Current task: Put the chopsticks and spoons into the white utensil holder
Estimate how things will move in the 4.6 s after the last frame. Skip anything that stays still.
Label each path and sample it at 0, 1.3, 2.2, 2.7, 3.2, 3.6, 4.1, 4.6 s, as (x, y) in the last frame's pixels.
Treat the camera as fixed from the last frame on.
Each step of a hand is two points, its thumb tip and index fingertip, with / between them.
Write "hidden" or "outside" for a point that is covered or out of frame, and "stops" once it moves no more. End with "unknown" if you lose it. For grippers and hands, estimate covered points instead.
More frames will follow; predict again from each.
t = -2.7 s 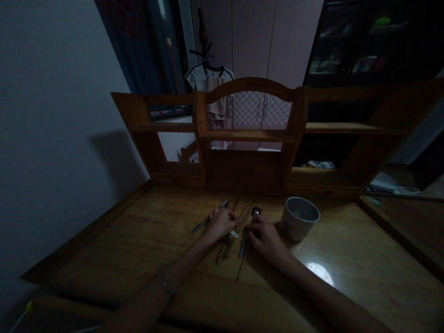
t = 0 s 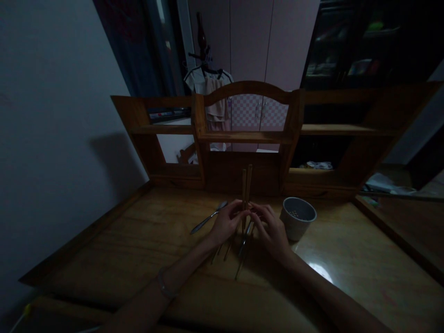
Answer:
light bamboo chopstick pair: (246, 200) (250, 203) (247, 214) (249, 215) (251, 216) (275, 209) (346, 174) (315, 192)
left hand: (250, 212)/(251, 207) (250, 220)/(252, 215) (246, 220)/(253, 218) (245, 220)/(254, 215) (246, 221)/(254, 216) (245, 218)/(250, 201) (239, 208)/(246, 199) (239, 206)/(245, 204)
right hand: (255, 216)/(250, 204) (253, 215)/(247, 214) (255, 222)/(247, 214) (257, 224)/(246, 215) (257, 224)/(246, 216) (269, 211)/(262, 207) (343, 174)/(339, 178) (314, 191)/(316, 197)

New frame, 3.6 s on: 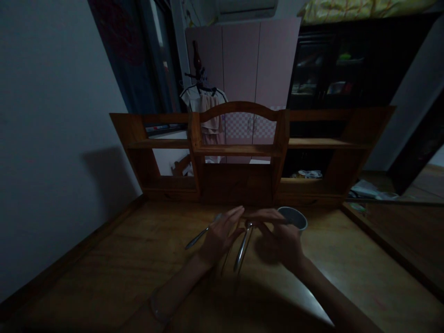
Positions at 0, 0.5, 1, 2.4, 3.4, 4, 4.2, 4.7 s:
light bamboo chopstick pair: (267, 219) (328, 185) (303, 201) (300, 203) stops
left hand: (241, 229)/(244, 212) (234, 220)/(241, 210) (234, 217)/(240, 215) (231, 217)/(235, 217) (230, 220)/(233, 215) (233, 228)/(228, 228) (235, 229)/(228, 228) (230, 227)/(230, 227)
right hand: (262, 222)/(256, 218) (326, 185)/(323, 188) (303, 200)/(305, 206) (296, 205)/(299, 210) unknown

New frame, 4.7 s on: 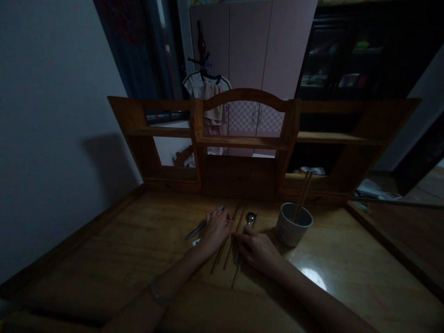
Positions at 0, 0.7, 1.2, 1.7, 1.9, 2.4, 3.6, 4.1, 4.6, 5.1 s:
dark reddish chopstick pair: (223, 247) (226, 232) (230, 231) (235, 223) (241, 217) (238, 204) (236, 204) (241, 201) (244, 203) (244, 205)
left hand: (231, 220)/(231, 220) (231, 217)/(230, 220) (233, 213)/(232, 217) (234, 205)/(233, 210) (234, 205)/(236, 208) (238, 212)/(240, 212) (241, 211)/(240, 204) (243, 212)/(243, 207) (244, 215)/(244, 209) (245, 216)/(245, 212)
right hand: (241, 243)/(234, 238) (240, 243)/(239, 243) (235, 247)/(235, 246) (245, 239)/(239, 235) (256, 230)/(244, 219) (250, 238)/(238, 227) (250, 227)/(243, 218) stops

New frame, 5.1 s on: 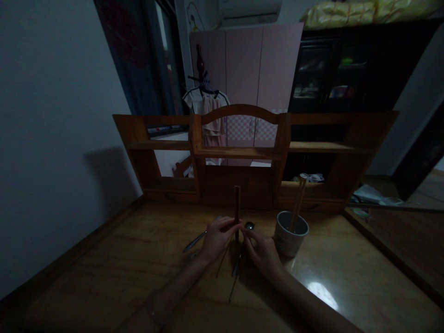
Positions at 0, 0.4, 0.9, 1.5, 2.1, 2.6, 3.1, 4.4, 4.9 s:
dark reddish chopstick pair: (237, 216) (241, 215) (248, 223) (248, 222) (249, 222) (238, 217) (237, 220) (310, 208) (308, 208)
left hand: (242, 226)/(242, 221) (244, 228)/(244, 224) (249, 235)/(250, 233) (247, 234)/(250, 234) (249, 235)/(251, 233) (242, 231)/(244, 229) (243, 234)/(244, 233) stops
right hand: (247, 239)/(240, 229) (248, 237)/(242, 230) (250, 228)/(248, 228) (251, 228)/(248, 228) (251, 227)/(250, 226) (237, 212)/(235, 209) (239, 204)/(244, 207) (315, 197)/(321, 203) (309, 199)/(316, 207)

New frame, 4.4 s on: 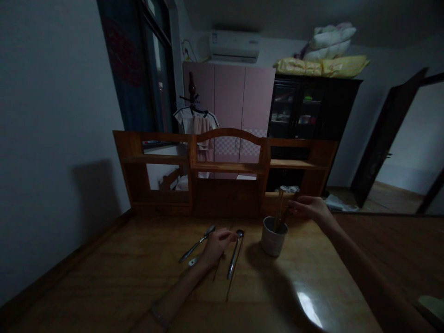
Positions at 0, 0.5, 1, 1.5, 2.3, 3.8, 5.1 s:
brown wooden chopstick pair: (226, 268) (226, 268) (226, 268) (226, 268) (232, 257) (246, 232) (249, 236)
left hand: (235, 234)/(237, 240) (236, 234)/(238, 239) (236, 234)/(238, 238) (223, 228)/(223, 229) (225, 242)/(224, 245) (245, 249)/(246, 250) (247, 256)/(247, 256)
right hand: (290, 202)/(294, 207) (286, 204)/(291, 211) (283, 212)/(287, 217) (317, 193)/(319, 182) (243, 253)/(246, 258) (248, 242)/(246, 242) (250, 246)/(244, 240)

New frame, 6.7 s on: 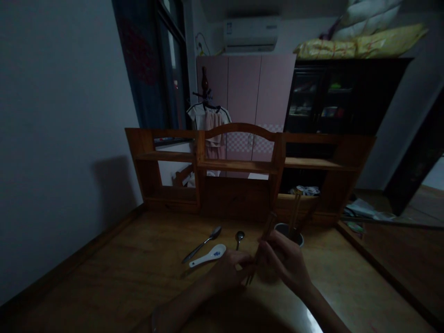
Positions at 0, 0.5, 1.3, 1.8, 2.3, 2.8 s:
brown wooden chopstick pair: (262, 247) (353, 233) (315, 232) (314, 234) (315, 235) hidden
left hand: (257, 269)/(257, 267) (251, 259)/(257, 265) (251, 261)/(252, 273) (252, 262)/(251, 276) (250, 260)/(251, 272) (241, 243)/(242, 250)
right hand: (267, 243)/(268, 249) (349, 232)/(345, 233) (309, 231)/(312, 236) (307, 234)/(308, 238) (333, 232)/(340, 228) unknown

